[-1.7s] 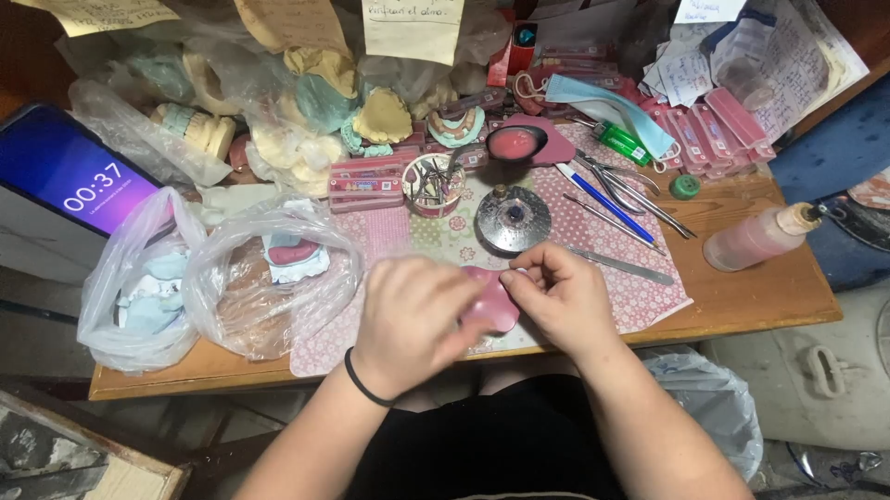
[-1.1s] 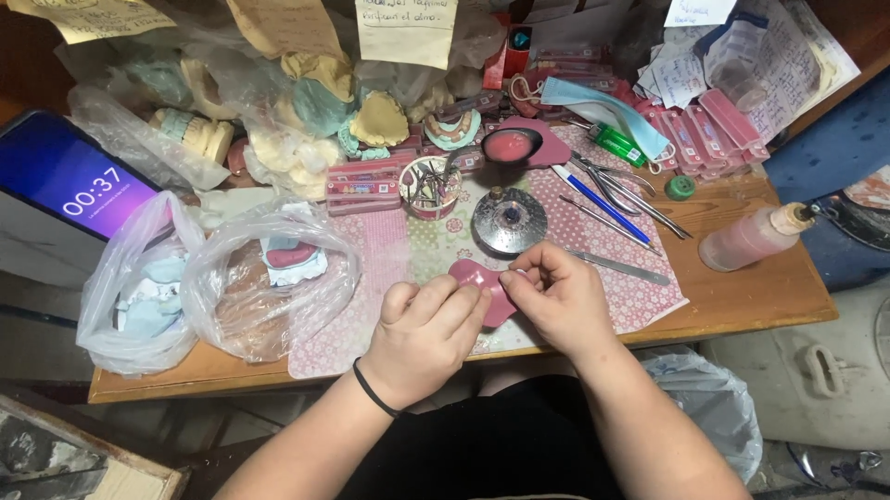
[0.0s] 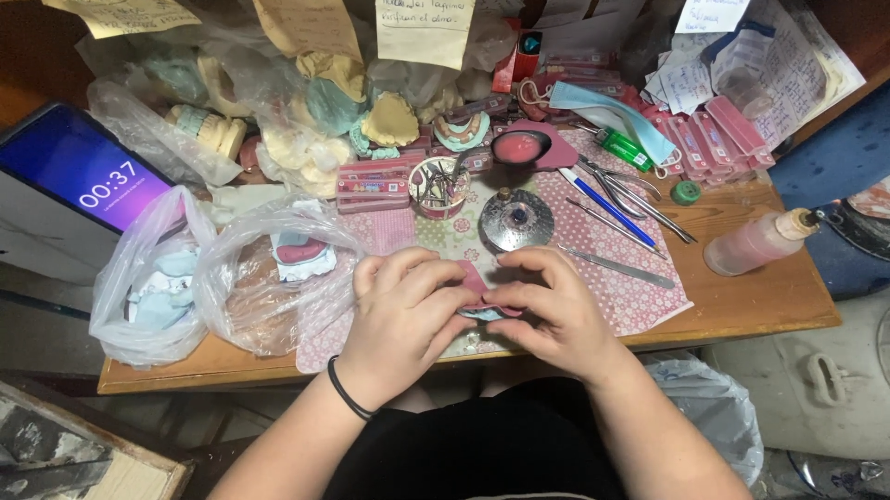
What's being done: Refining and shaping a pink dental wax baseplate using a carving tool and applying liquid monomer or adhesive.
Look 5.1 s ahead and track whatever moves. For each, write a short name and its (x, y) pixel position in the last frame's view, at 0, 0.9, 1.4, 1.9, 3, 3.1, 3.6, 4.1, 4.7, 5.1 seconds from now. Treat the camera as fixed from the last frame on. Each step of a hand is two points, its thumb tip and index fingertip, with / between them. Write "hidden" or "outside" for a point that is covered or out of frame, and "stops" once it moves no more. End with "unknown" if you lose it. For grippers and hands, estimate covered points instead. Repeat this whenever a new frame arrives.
pink wax baseplate on blue dental cast: (480, 294) (494, 315) (499, 308) (485, 314) (492, 315) (493, 317) (493, 317) (479, 292) (448, 294) (449, 291)
metal wax carving knife: (623, 268) (623, 268) (623, 268) (623, 268) (623, 268) (623, 268) (623, 268) (623, 268) (611, 266) (603, 266)
left hand: (478, 315)/(473, 296) (492, 330)/(484, 304) (492, 344)/(487, 289) (475, 304)/(476, 278) (473, 294)/(478, 279) (475, 295)/(480, 280) (478, 293)/(482, 277) (472, 296)/(456, 251) (441, 294)/(450, 263) (435, 291)/(456, 256)
right hand: (487, 326)/(488, 297) (496, 332)/(496, 309) (504, 328)/(503, 309) (497, 339)/(487, 322) (511, 300)/(515, 278) (514, 300)/(512, 283) (514, 296)/(514, 287) (499, 315)/(513, 283) (640, 281)/(623, 262) (639, 302)/(635, 289)

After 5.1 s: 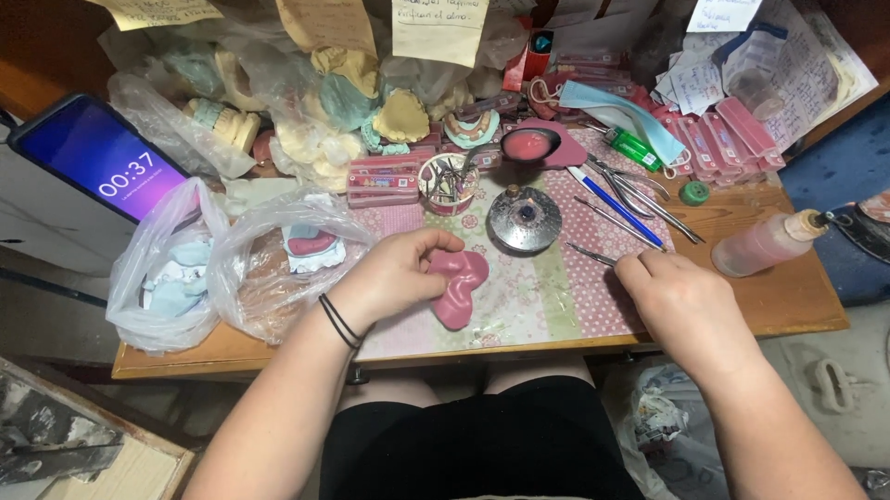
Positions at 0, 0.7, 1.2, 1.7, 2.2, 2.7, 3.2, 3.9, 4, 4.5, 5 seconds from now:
metal wax carving knife: (610, 262) (614, 263) (527, 301) (511, 298) (512, 297) (515, 300) (518, 306) (525, 314) (532, 311) (512, 306) (567, 249)
left hand: (442, 285)/(463, 250) (443, 276)/(454, 238) (443, 274)/(452, 240) (443, 275)/(449, 242) stops
right hand: (646, 300)/(641, 287) (583, 305)/(590, 271) (500, 293)/(489, 286) (491, 293)/(479, 294) (490, 288)/(479, 293) (499, 294)/(485, 298) (501, 300)/(489, 305) (511, 310)/(500, 314) (518, 308)/(505, 310) (500, 306)/(487, 296) (566, 325)/(556, 281)

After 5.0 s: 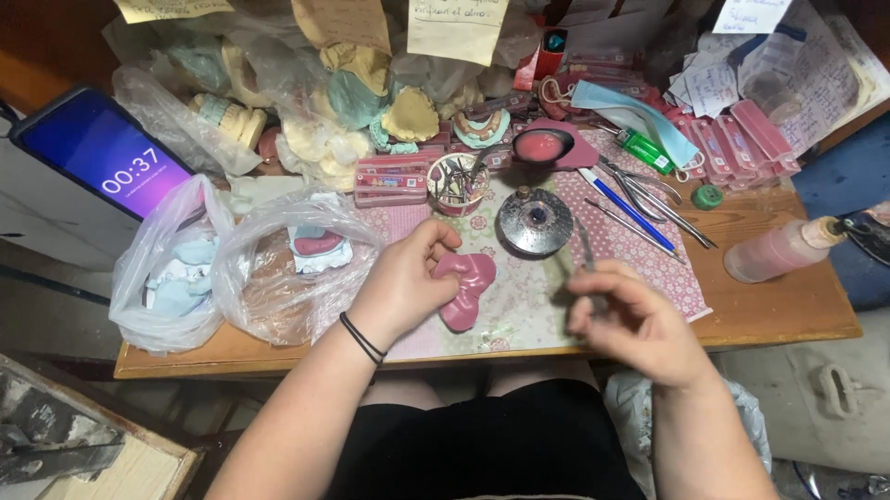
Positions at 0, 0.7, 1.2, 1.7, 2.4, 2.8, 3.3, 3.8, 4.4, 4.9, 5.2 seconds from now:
pink wax baseplate on blue dental cast: (463, 287) (502, 303) (516, 315) (515, 320) (536, 323) (519, 308) (521, 324) (527, 312) (518, 321) (493, 315) (500, 307)
metal wax carving knife: (587, 257) (630, 284) stops
left hand: (450, 281)/(455, 247) (495, 300)/(494, 260) (504, 311)/(507, 272) (502, 321)/(505, 274) (524, 332)/(525, 330) (515, 336)/(510, 319) (519, 343)/(512, 318) (520, 362)/(516, 318) (508, 313)/(519, 280) (480, 299)/(493, 276) (481, 289)/(495, 271)
right hand: (578, 331)/(567, 286) (532, 305)/(542, 256) (520, 302)/(519, 278) (517, 296)/(514, 286) (535, 292)/(518, 270) (521, 345)/(523, 317) (530, 340)/(531, 319) (531, 341)/(527, 318) (540, 346)/(526, 328) (774, 284)/(788, 320) (742, 264)/(799, 256)

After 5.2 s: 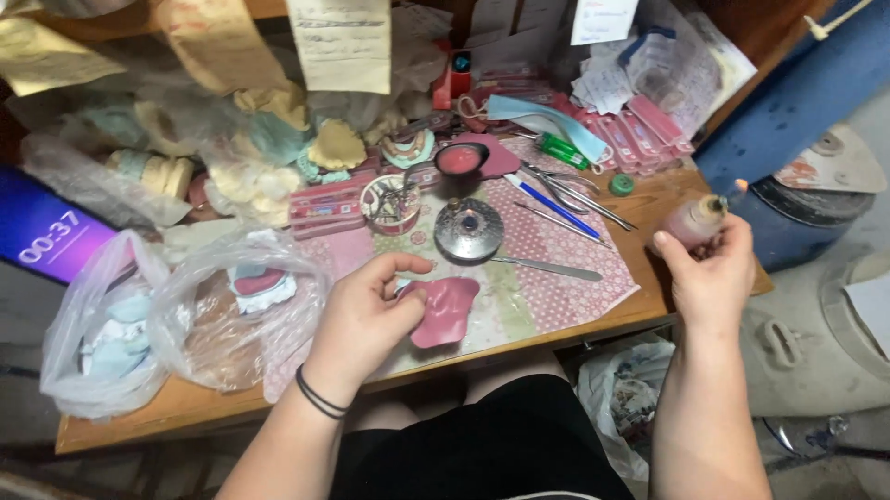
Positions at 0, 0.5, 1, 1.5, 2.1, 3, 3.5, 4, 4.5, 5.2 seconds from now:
pink wax baseplate on blue dental cast: (441, 310) (431, 292) (428, 292) (432, 300) (428, 296) (443, 308) (460, 313) (472, 338) (472, 340) (475, 330)
plastic torch bottle with pink liquid: (693, 226) (500, 330) (492, 332) (499, 304) (493, 330) (681, 223) stops
left hand: (420, 295)/(433, 276) (404, 284)/(412, 261) (401, 284)/(406, 257) (404, 288)/(402, 250) (402, 282)/(399, 252) (419, 293)/(420, 262) (430, 300)/(429, 263) (450, 320)/(454, 278) (464, 357)/(466, 305) (450, 343)/(471, 341)
right hand: (659, 237)/(704, 222) (489, 361)/(505, 300) (485, 360)/(495, 304) (488, 322)/(503, 276) (486, 352)/(494, 306) (664, 233)/(694, 213) (583, 290)/(588, 270) (493, 316)/(490, 302) (495, 310)/(488, 273) (514, 308)/(499, 276)

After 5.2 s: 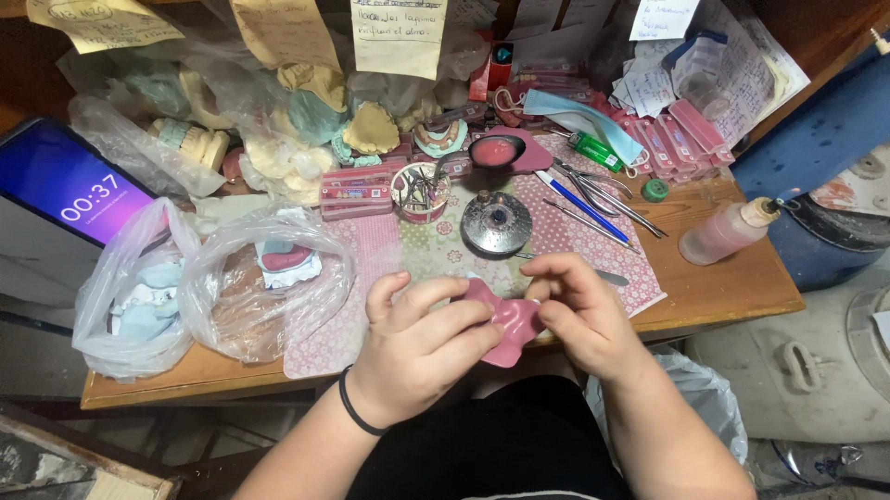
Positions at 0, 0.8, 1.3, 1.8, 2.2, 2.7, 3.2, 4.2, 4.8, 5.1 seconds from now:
pink wax baseplate on blue dental cast: (502, 324) (499, 330) (494, 328) (482, 324) (481, 320) (490, 311) (492, 323) (506, 342) (495, 327) (498, 329)
left hand: (480, 334)/(499, 334) (484, 340)/(498, 342) (486, 338)/(493, 331) (494, 338)/(477, 321) (499, 334)/(476, 316) (476, 332)/(492, 321) (482, 331)/(495, 337) (502, 336)/(495, 354) (492, 341)/(465, 254) (509, 338)/(501, 257)
right hand: (542, 305)/(528, 272) (523, 335)/(524, 325) (518, 342)/(503, 324) (501, 332)/(498, 309) (503, 329)/(507, 309) (531, 326)/(517, 304) (512, 339)/(513, 325) (514, 308)/(515, 284) (498, 315)/(493, 257) (499, 284)/(495, 222)

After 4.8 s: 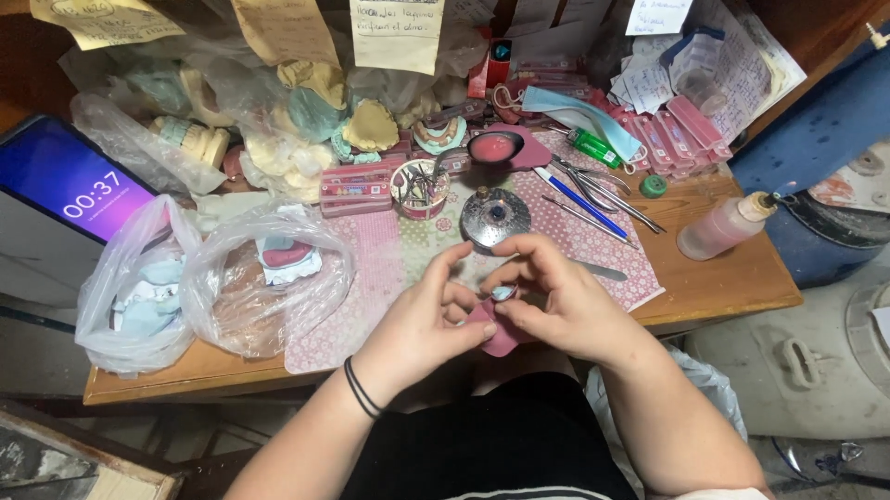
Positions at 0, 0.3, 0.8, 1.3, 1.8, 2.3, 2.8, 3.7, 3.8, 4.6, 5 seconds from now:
pink wax baseplate on blue dental cast: (496, 321) (499, 323) (478, 303) (473, 271) (462, 261) (462, 260) (459, 261) (464, 277) (466, 280) (483, 321) (488, 320)
plastic torch bottle with pink liquid: (723, 226) (723, 226) (723, 226) (646, 271) (522, 325) (524, 325) (518, 331) (691, 250) (722, 235) stops
left hand: (493, 334)/(466, 249) (510, 332)/(502, 252) (479, 294)/(471, 270) (462, 263)/(458, 231) (451, 257)/(444, 225) (451, 257)/(441, 226) (446, 257)/(437, 227) (450, 267)/(445, 233) (452, 269)/(448, 234) (489, 316)/(484, 242) (463, 283)/(479, 268)
right hand: (499, 309)/(493, 251) (500, 278)/(496, 217) (745, 240)/(810, 234) (616, 289)/(663, 252) (509, 356)/(530, 296) (514, 350)/(529, 297) (508, 357)/(523, 305) (664, 262)/(712, 231) (689, 244)/(738, 221) (500, 340)/(493, 311) (500, 334)/(497, 309)

